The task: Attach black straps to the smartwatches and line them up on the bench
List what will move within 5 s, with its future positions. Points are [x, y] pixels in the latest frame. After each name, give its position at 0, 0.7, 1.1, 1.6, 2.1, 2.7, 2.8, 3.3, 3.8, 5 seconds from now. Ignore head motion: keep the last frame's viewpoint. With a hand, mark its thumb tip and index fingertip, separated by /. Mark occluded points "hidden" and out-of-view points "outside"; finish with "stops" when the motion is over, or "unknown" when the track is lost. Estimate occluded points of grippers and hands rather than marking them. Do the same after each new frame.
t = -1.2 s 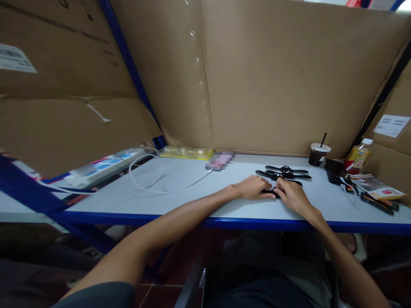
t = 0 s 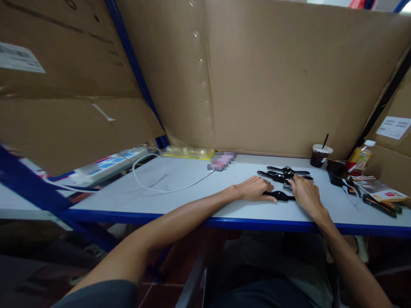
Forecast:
black smartwatch with strap: [280, 196] [280, 196] [280, 196] [280, 196] [259, 163] [249, 165] stops
black smartwatch with strap: [277, 177] [277, 177] [277, 177] [277, 177] [277, 177] [277, 177] [277, 177] [277, 177] [282, 179] [288, 168]
small square watch cover: [287, 184] [285, 186] [286, 187] [287, 187] [289, 189] [286, 188] [282, 188] [282, 189] [282, 189] [276, 184]
left hand: [277, 202]/[265, 196] [277, 202]/[265, 196] [277, 202]/[265, 196] [277, 202]/[265, 196] [258, 167]/[249, 171] [251, 168]/[243, 169] [251, 168]/[243, 168] [254, 166]/[252, 164] [269, 188]/[276, 186] [276, 189]/[283, 181]
right hand: [290, 181]/[292, 184] [288, 184]/[290, 184] [291, 180]/[291, 180] [293, 181]/[292, 181] [300, 181]/[299, 182] [289, 188]/[286, 188] [287, 186]/[282, 184] [293, 186]/[290, 184] [294, 187]/[292, 185] [297, 180]/[297, 177]

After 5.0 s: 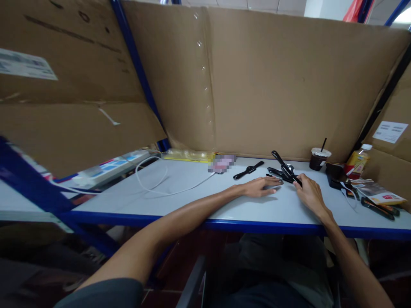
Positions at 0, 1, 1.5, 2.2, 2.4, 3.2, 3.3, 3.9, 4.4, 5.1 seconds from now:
black smartwatch with strap: [287, 170] [275, 194] [277, 200] [280, 203] [278, 201] stops
left hand: [275, 192]/[283, 184] [274, 198]/[268, 192] [280, 207]/[268, 201] stops
right hand: [296, 183]/[296, 180] [286, 185]/[286, 191] [283, 198]/[278, 199] [291, 199]/[280, 200] [287, 200]/[276, 198] [286, 202]/[276, 201] stops

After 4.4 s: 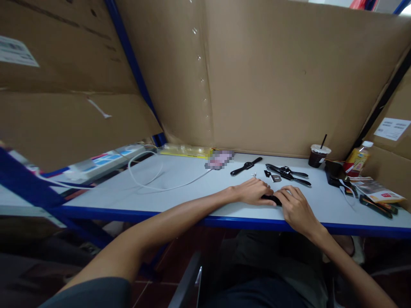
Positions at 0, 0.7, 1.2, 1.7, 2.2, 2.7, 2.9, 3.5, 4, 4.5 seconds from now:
left hand: [277, 206]/[266, 200] [277, 205]/[266, 199] [277, 206]/[265, 199] [277, 206]/[266, 199] [276, 205]/[266, 199] [277, 205]/[265, 199] [277, 205]/[265, 199] [276, 203]/[264, 198] [272, 194]/[272, 186] [272, 191]/[271, 192]

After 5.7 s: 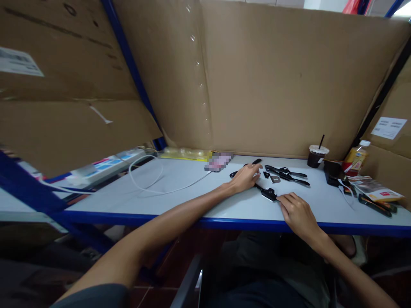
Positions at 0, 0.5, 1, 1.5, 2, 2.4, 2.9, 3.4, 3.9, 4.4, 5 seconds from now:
black smartwatch with strap: [269, 194] [268, 195] [267, 196] [267, 196] [267, 196] [270, 197] [256, 160] [252, 165] [251, 167] stops
black smartwatch with strap: [286, 176] [286, 176] [286, 176] [286, 176] [286, 176] [286, 176] [286, 176] [286, 176] [286, 176] [287, 176] [302, 191]
left hand: [258, 176]/[263, 171] [270, 189]/[263, 191] [266, 176]/[257, 181] [258, 169]/[257, 172] [264, 174]/[266, 175] [275, 205]/[271, 196] [253, 167]/[253, 168] [247, 168]/[251, 165] [247, 169]/[249, 166] [249, 169]/[254, 168] [245, 169]/[252, 167]
right hand: [283, 203]/[276, 203] [286, 203]/[275, 201] [286, 203]/[274, 202] [284, 203]/[274, 202] [285, 203]/[274, 202] [284, 201]/[276, 199] [286, 200]/[280, 186] [285, 200]/[279, 191] [285, 201]/[278, 193] [297, 192]/[297, 182] [321, 201]/[312, 201]

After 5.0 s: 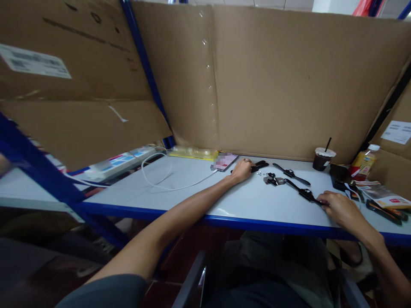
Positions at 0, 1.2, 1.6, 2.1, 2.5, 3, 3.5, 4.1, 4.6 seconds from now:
black smartwatch with strap: [306, 194] [271, 199] stops
left hand: [250, 169]/[257, 168] [272, 192]/[266, 197] [273, 192]/[273, 193] [275, 196]/[269, 196] [274, 194]/[269, 193] [275, 196]/[270, 197] [276, 195]/[267, 193] [275, 195]/[270, 194] [276, 196]/[269, 197]
right hand: [327, 205]/[317, 204] [283, 205]/[278, 206] stops

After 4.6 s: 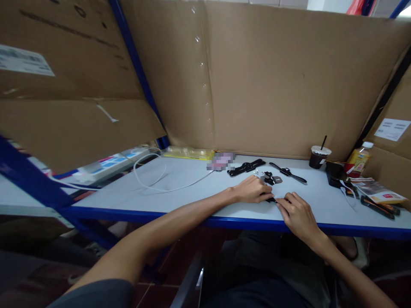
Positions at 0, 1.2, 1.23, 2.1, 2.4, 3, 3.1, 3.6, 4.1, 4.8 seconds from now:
left hand: [273, 195]/[266, 195] [273, 193]/[264, 191] [273, 193]/[263, 191] [271, 194]/[269, 192] [272, 193]/[263, 192] [271, 192]/[262, 194] [270, 191]/[262, 194] [268, 194]/[267, 194] [259, 193]/[270, 195] [269, 191]/[268, 193]
right hand: [280, 203]/[276, 203] [280, 203]/[276, 203] [280, 203]/[276, 203] [280, 202]/[276, 204] [280, 203]/[276, 204] [279, 202]/[282, 209] stops

